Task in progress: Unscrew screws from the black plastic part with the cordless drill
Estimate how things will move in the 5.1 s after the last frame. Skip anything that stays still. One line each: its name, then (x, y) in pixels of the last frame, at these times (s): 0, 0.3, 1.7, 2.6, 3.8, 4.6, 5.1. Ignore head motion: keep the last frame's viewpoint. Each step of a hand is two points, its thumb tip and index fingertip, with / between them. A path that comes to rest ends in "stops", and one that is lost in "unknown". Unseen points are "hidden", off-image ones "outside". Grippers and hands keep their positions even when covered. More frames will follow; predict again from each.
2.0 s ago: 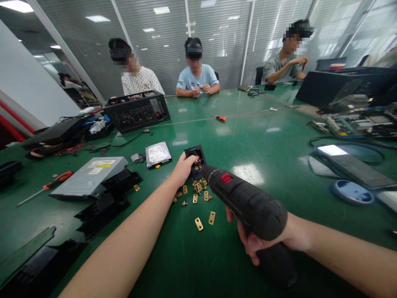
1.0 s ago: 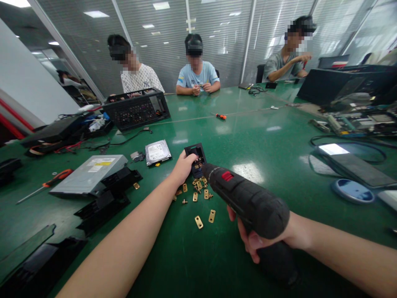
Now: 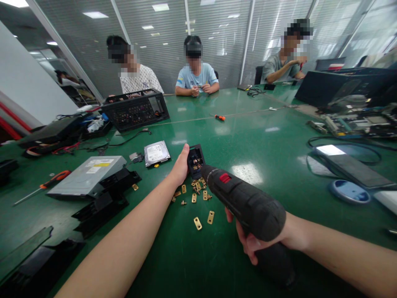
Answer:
right hand: (249, 259)/(234, 233) (250, 260)/(232, 231) (250, 259)/(241, 236) (249, 265)/(230, 232) (251, 261)/(234, 233) (250, 263)/(230, 230) (249, 262)/(228, 228)

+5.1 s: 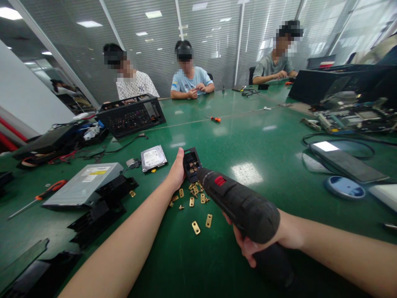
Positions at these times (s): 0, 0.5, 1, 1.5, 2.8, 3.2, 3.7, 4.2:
right hand: (246, 266)/(226, 232) (246, 265)/(232, 236) (245, 265)/(235, 239) (246, 265)/(237, 238) (248, 262)/(232, 234) (248, 261)/(230, 230) (248, 264)/(231, 234) (248, 266)/(231, 237)

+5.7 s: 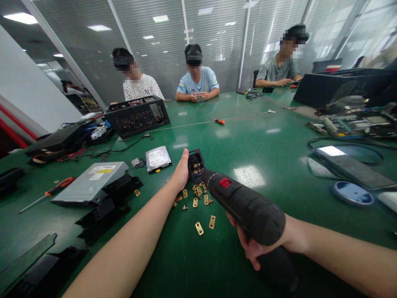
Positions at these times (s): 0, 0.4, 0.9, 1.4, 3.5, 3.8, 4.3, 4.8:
black cordless drill: (246, 212) (246, 212) (244, 211) (245, 211) (254, 203) (254, 204) (248, 207) (250, 208)
right hand: (252, 266)/(233, 235) (252, 267)/(236, 238) (251, 268)/(235, 236) (251, 266)/(234, 235) (234, 224)/(226, 199) (233, 234)/(229, 214) (230, 235)/(228, 218) (234, 234)/(231, 215)

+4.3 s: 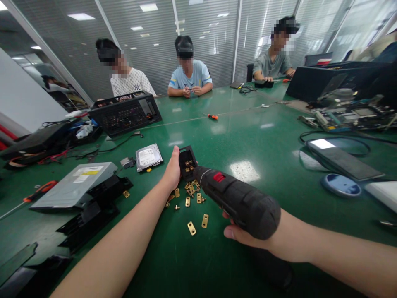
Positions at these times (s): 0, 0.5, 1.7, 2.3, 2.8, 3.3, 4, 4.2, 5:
right hand: (222, 235)/(220, 218) (226, 235)/(222, 215) (228, 236)/(222, 214) (228, 236)/(223, 216) (229, 236)/(223, 215) (228, 236)/(223, 217) (228, 239)/(221, 216) (228, 242)/(220, 214) (226, 236)/(220, 217)

